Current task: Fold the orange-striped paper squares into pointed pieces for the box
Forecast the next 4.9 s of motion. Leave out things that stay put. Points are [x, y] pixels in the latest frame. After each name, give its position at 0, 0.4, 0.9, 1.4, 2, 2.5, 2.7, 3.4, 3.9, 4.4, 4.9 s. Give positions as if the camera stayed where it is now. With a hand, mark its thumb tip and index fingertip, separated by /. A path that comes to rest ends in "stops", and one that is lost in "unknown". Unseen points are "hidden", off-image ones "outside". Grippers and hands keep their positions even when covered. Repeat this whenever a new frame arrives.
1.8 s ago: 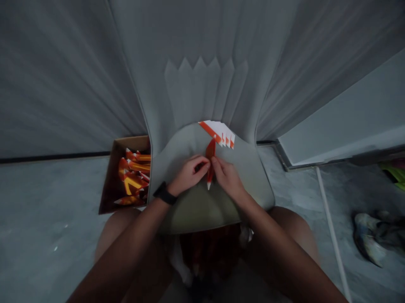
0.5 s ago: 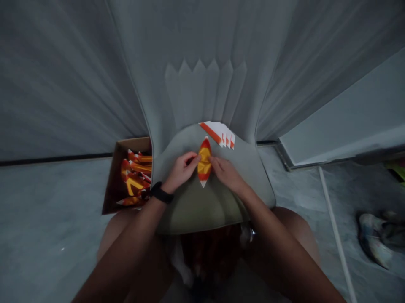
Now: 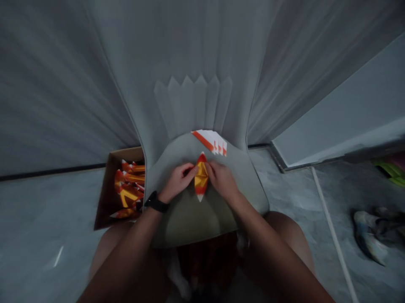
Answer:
orange and gold folded paper piece: [201, 176] [200, 173] [201, 166] [201, 165] [120, 187] [120, 192] stops
orange and gold folded paper piece: [204, 140] [204, 140] [204, 140] [204, 140] [204, 140] [204, 140] [204, 140] [203, 138] [197, 172] [198, 169] [194, 171]
left hand: [198, 168]/[198, 174] [196, 164]/[197, 169] [198, 171]/[196, 176] [194, 172]/[191, 178] [110, 197]/[111, 200] [86, 177]/[97, 177] [127, 160]/[135, 160] [174, 160]/[178, 164] [202, 168]/[200, 161] [200, 170]/[204, 160] [197, 168]/[191, 157]
right hand: [206, 165]/[206, 172] [206, 163]/[206, 174] [207, 168]/[207, 176] [204, 170]/[207, 179] [192, 188]/[195, 192] [193, 187]/[195, 191] [203, 165]/[202, 168] [210, 148]/[211, 149] [200, 182]/[198, 174] [199, 181]/[198, 172] [199, 179]/[194, 179]

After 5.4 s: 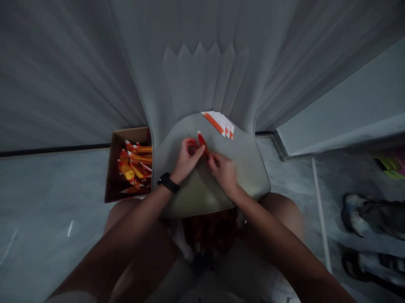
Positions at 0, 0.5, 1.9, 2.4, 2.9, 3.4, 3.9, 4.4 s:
orange and gold folded paper piece: [204, 147] [203, 147] [205, 148] [207, 146] [207, 143] [205, 142] [212, 156] [205, 158]
left hand: [205, 146]/[199, 142] [207, 152]/[205, 156] [201, 148]/[200, 153] [202, 152]/[201, 155] [203, 151]/[202, 155] [203, 154]/[201, 158] [205, 156]/[204, 159] [204, 147]/[202, 150]
right hand: [210, 155]/[207, 159] [211, 154]/[208, 158] [211, 153]/[208, 159] [213, 151]/[210, 159] [211, 155]/[208, 162] [212, 155]/[208, 160] [217, 148]/[213, 156] [212, 152]/[212, 163]

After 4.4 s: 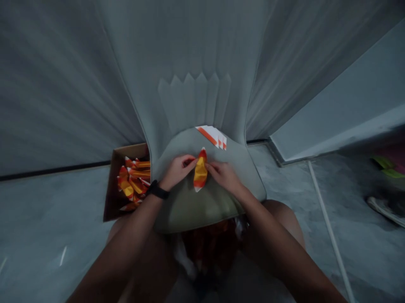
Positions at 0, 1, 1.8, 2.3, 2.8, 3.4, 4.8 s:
orange and gold folded paper piece: [201, 170] [204, 172] [186, 168] hidden hidden [119, 193] [119, 193]
orange and gold folded paper piece: [208, 136] [208, 136] [208, 136] [208, 136] [208, 136] [207, 133] [204, 157]
left hand: [198, 160]/[198, 162] [200, 158]/[201, 162] [176, 164]/[177, 168] [116, 188]/[116, 195] unknown
right hand: [207, 164]/[207, 174] [209, 160]/[207, 166] [214, 167]/[210, 176] [203, 189]/[206, 186] [204, 187]/[203, 184] [213, 146]/[213, 139] [206, 171]/[206, 160]

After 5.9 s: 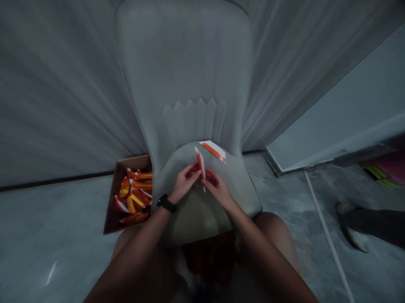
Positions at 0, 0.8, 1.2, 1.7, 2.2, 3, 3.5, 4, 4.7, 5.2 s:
orange and gold folded paper piece: [201, 167] [201, 170] [198, 168] [201, 169] [201, 170] [202, 174] [204, 173] [207, 179] [217, 181] [219, 178]
left hand: [201, 171]/[200, 164] [200, 174]/[200, 165] [201, 176]/[200, 166] [201, 175]/[201, 166] [202, 175]/[203, 166] [202, 174]/[200, 169] [201, 175]/[201, 176] [203, 180]/[204, 182] [216, 176]/[209, 178] [218, 179]/[213, 181]
right hand: [203, 180]/[203, 168] [200, 184]/[201, 170] [201, 184]/[202, 171] [201, 186]/[204, 170] [204, 184]/[204, 173] [208, 184]/[204, 173] [210, 176]/[205, 177] [212, 176]/[206, 179] [225, 177]/[220, 183] [223, 175]/[218, 183]

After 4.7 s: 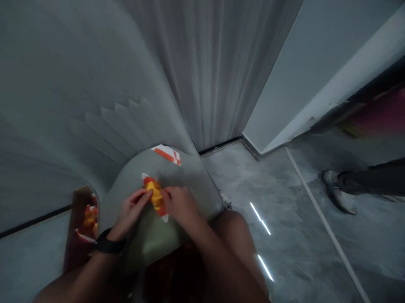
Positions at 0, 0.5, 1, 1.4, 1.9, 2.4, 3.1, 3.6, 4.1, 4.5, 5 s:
orange and gold folded paper piece: [155, 197] [156, 193] [136, 236] [116, 294] outside [79, 288] [77, 296] [102, 302] [33, 252] hidden hidden
left hand: [152, 192]/[153, 193] [152, 195]/[155, 197] [125, 262]/[137, 250] outside/[122, 302] outside outside/[82, 302] outside [76, 300]/[97, 288] [9, 248]/[18, 251] [33, 229]/[45, 229] outside/[21, 288]
right hand: [162, 190]/[162, 198] [160, 189]/[159, 198] [143, 241]/[154, 243] outside outside [80, 296]/[98, 290] [79, 285]/[97, 284] [103, 288]/[113, 290] [174, 271]/[184, 254] [165, 281]/[171, 270] [161, 260]/[164, 251]

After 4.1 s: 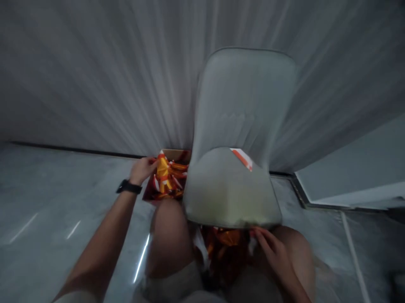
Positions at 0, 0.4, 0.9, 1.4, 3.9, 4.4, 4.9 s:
orange-striped white folded paper: [242, 159] [242, 159] [242, 159] [239, 153] [238, 182] [225, 172] [232, 173]
orange-striped white folded paper: hidden hidden hidden hidden [246, 188] [248, 185] [248, 180]
left hand: [160, 161]/[157, 165] [152, 158]/[153, 161] [151, 185]/[154, 185] [231, 172]/[230, 172] [237, 179]/[239, 179] [225, 181]/[224, 175] [232, 182]/[232, 175]
right hand: [255, 229]/[250, 227] [234, 234]/[232, 232] [244, 218]/[239, 215] [245, 164]/[246, 156] [249, 183]/[243, 182] [253, 184]/[255, 177] [251, 184]/[256, 173]

